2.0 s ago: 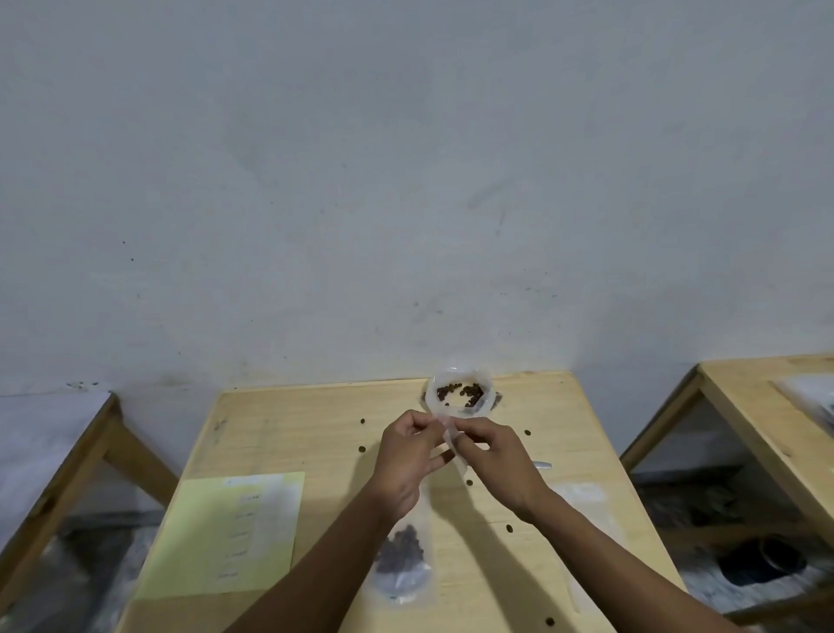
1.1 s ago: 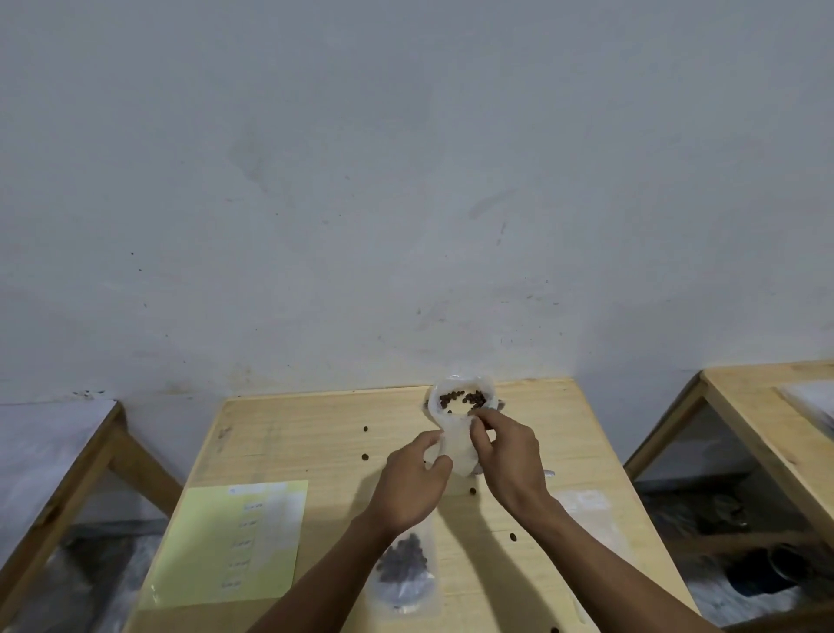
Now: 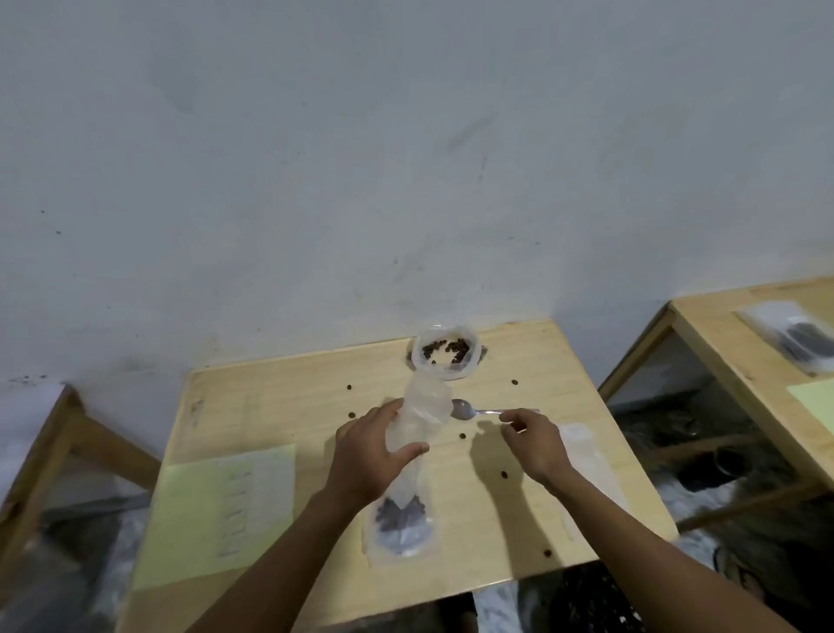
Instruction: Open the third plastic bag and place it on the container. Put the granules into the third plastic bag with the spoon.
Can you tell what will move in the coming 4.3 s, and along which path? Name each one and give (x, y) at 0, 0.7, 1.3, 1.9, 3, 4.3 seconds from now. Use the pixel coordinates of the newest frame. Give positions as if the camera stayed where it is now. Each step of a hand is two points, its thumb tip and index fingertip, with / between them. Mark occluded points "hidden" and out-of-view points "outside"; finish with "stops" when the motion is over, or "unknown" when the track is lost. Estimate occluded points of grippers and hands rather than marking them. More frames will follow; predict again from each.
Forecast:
clear plastic zip bag: (417, 431) (401, 404) (432, 378) (451, 381) (435, 366) (465, 387)
metal spoon: (482, 411) (474, 392) (477, 335) (459, 341) (479, 331) (472, 359)
left hand: (429, 442)/(401, 397) (417, 411)/(384, 383) (441, 395)/(422, 363) (447, 401)/(443, 362) (445, 383)/(418, 349) (468, 404)/(457, 368)
right hand: (509, 428)/(501, 421) (498, 390)/(494, 393) (495, 333)/(489, 329) (481, 338)/(469, 344) (497, 320)/(483, 321) (500, 358)/(487, 360)

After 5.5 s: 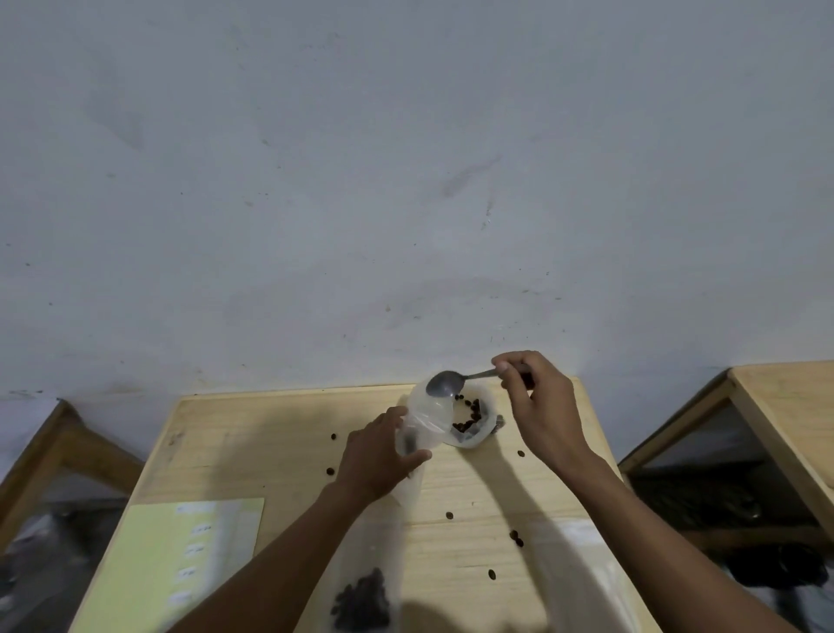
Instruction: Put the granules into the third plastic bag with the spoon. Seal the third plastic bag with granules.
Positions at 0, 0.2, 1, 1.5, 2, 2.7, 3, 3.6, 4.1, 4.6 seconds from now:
clear plastic zip bag: (418, 433) (404, 442) (405, 462) (437, 451) (435, 463) (404, 460) (394, 483) (361, 579) (358, 584) (367, 618)
metal spoon: (474, 376) (500, 387) (493, 476) (483, 481) stops
left hand: (432, 450)/(407, 408) (419, 457)/(389, 419) (420, 479)/(385, 429) (425, 446)/(411, 414) (406, 430)/(405, 440) (373, 422)/(378, 432) (359, 429)/(364, 440) (337, 581)/(329, 548) (341, 598)/(344, 598) (405, 539)/(402, 515)
right hand: (503, 364)/(495, 365) (553, 373)/(535, 381) (532, 453)/(542, 456) (463, 422)/(455, 420) (448, 433)/(451, 433) (437, 432)/(447, 442) (423, 448)/(433, 453) (400, 578)/(397, 545) (390, 598)/(396, 581) (492, 537)/(499, 505)

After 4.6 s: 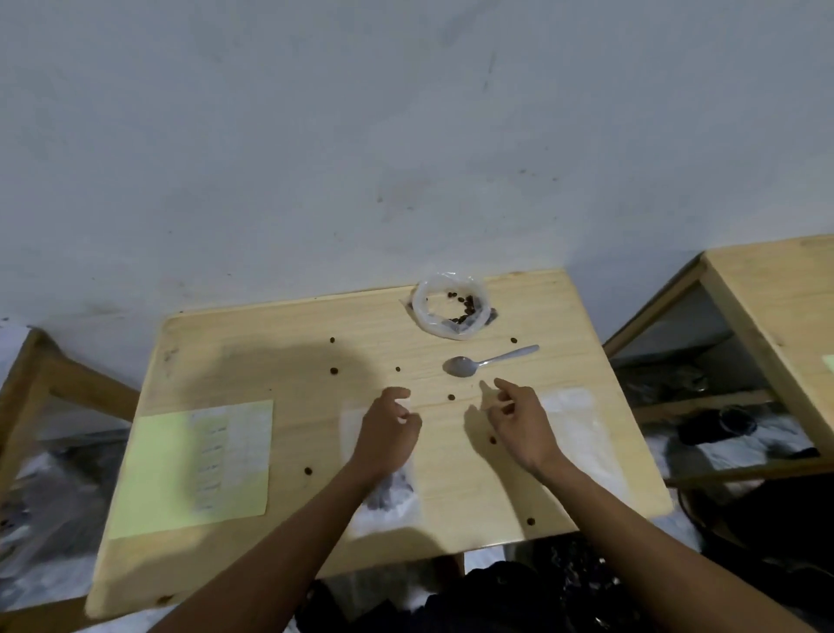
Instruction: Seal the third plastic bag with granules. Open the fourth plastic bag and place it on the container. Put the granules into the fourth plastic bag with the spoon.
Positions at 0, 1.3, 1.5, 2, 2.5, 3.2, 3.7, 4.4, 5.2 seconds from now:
clear plastic zip bag: (585, 441) (478, 343) (467, 347) (468, 350) (472, 357) (474, 338) (462, 327) (412, 345) (416, 326)
metal spoon: (487, 362) (487, 362) (487, 362) (487, 362) (487, 362) (487, 362) (487, 362) (482, 366) (477, 300)
left hand: (415, 416)/(409, 398) (465, 320)/(463, 316) (451, 326)/(452, 329) (448, 335)/(453, 339) (456, 347)/(454, 351) (462, 352)/(443, 310) (470, 360)/(436, 297) (430, 361)/(390, 313) (427, 351)/(393, 313)
right hand: (493, 407)/(497, 382) (481, 373)/(466, 330) (466, 344)/(453, 334) (465, 343)/(459, 346) (477, 348)/(480, 358) (493, 314)/(491, 323) (487, 311)/(487, 317) (493, 360)/(490, 356) (493, 298)/(490, 291)

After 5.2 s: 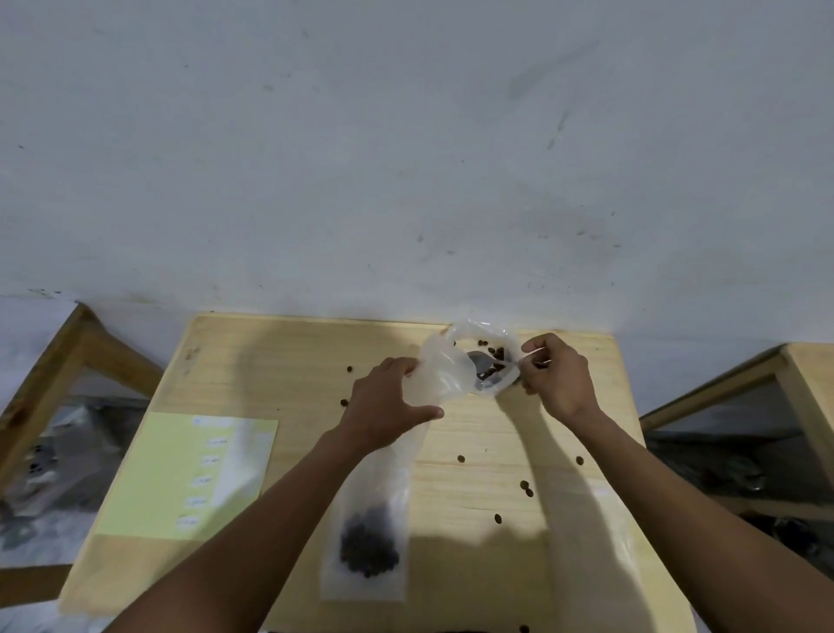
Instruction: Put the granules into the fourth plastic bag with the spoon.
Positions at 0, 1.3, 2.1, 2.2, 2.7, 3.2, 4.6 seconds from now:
clear plastic zip bag: (434, 384) (467, 403) (456, 388) (461, 394) (487, 418) (486, 424) (420, 423)
metal spoon: (508, 362) (532, 369) (552, 344) (550, 358) (536, 376) (515, 387) (551, 450)
left hand: (442, 410)/(415, 359) (465, 434)/(456, 374) (459, 418)/(442, 366) (462, 426)/(453, 368) (482, 444)/(487, 385) (477, 447)/(484, 388) (440, 464)/(408, 388)
right hand: (527, 361)/(526, 353) (566, 378)/(549, 370) (579, 345)/(566, 328) (570, 360)/(562, 339) (558, 394)/(548, 382) (545, 403)/(530, 395) (596, 452)/(589, 449)

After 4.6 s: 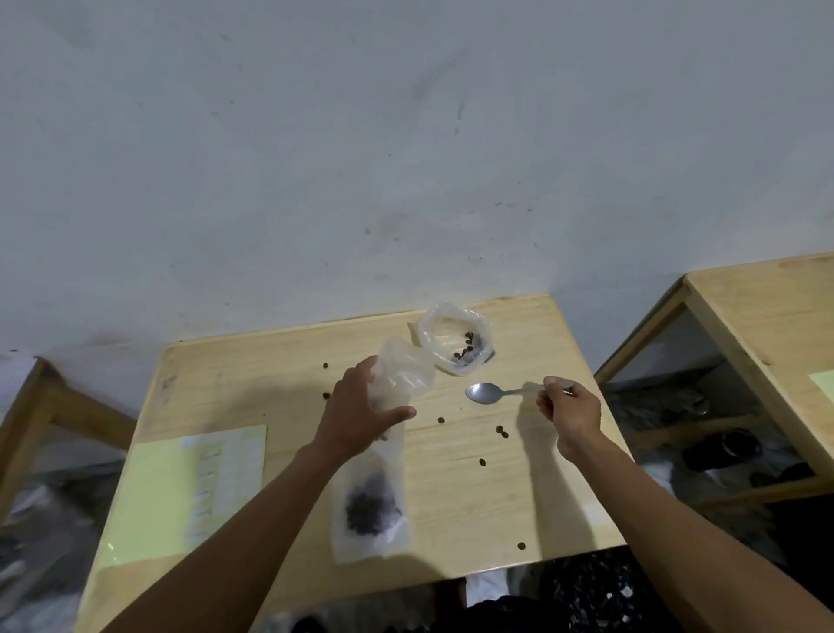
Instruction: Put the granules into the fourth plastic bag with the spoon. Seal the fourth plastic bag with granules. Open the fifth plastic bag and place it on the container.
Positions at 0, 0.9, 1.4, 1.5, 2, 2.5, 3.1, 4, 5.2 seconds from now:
clear plastic zip bag: (397, 385) (429, 385) (413, 394) (413, 398) (391, 399) (356, 465) (358, 484) (378, 480) (378, 480)
clear plastic zip bag: (561, 461) (561, 461) (561, 461) (561, 461) (561, 461) (561, 461) (561, 461) (561, 469) (446, 350)
metal spoon: (515, 392) (518, 375) stops
left hand: (421, 413)/(382, 360) (432, 376)/(406, 346) (402, 367)/(393, 378) (401, 365)/(393, 378) (364, 365)/(361, 379) (338, 432)/(326, 427) (345, 490)/(339, 456) (546, 446)/(538, 426) (443, 332)/(443, 339)
right hand: (550, 383)/(545, 382) (451, 357)/(447, 357) (426, 365)/(431, 370) (424, 366)/(429, 372) (419, 367)/(434, 374) (392, 456)/(389, 444) (402, 479)/(398, 473) (578, 446)/(586, 439) (450, 340)/(446, 348)

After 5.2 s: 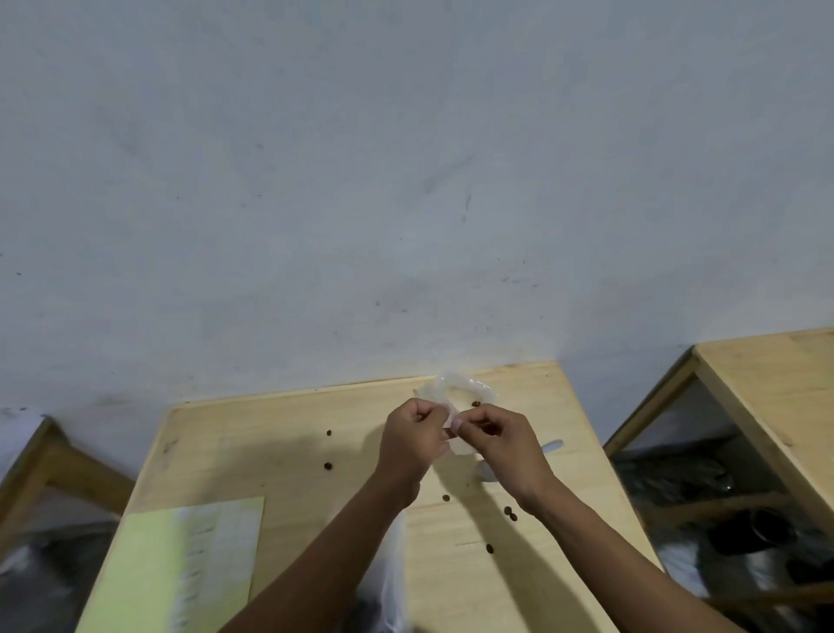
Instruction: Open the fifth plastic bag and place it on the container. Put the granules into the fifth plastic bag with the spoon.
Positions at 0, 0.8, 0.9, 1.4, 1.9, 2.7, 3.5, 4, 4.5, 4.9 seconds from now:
clear plastic zip bag: (451, 424) (458, 417) (452, 421) (461, 434) (429, 442) (447, 437) (468, 476) (465, 462) (465, 464) (474, 456)
metal spoon: (541, 450) (541, 450) (541, 450) (541, 450) (509, 464) (504, 408) (492, 431) (500, 446) (499, 417) (502, 420)
rolled-down plastic bag of dark granules: (461, 394) (461, 394) (461, 394) (461, 394) (461, 394) (461, 394) (462, 421) (468, 424) (469, 405) (482, 397)
left hand: (448, 410)/(448, 417) (455, 436)/(441, 441) (448, 433)/(423, 401) (484, 471)/(446, 413) (435, 462)/(403, 419) (442, 470)/(438, 421) (452, 510)/(456, 454) (450, 492)/(453, 439) (453, 499)/(456, 446) (458, 486)/(467, 436)
right hand: (455, 420)/(451, 428) (483, 395)/(481, 407) (477, 395)/(477, 409) (486, 410)/(488, 420) (518, 439)/(505, 439) (536, 424)/(513, 413) (534, 410)/(508, 423) (524, 438)/(512, 443) (530, 421)/(523, 424) (530, 433)/(516, 429)

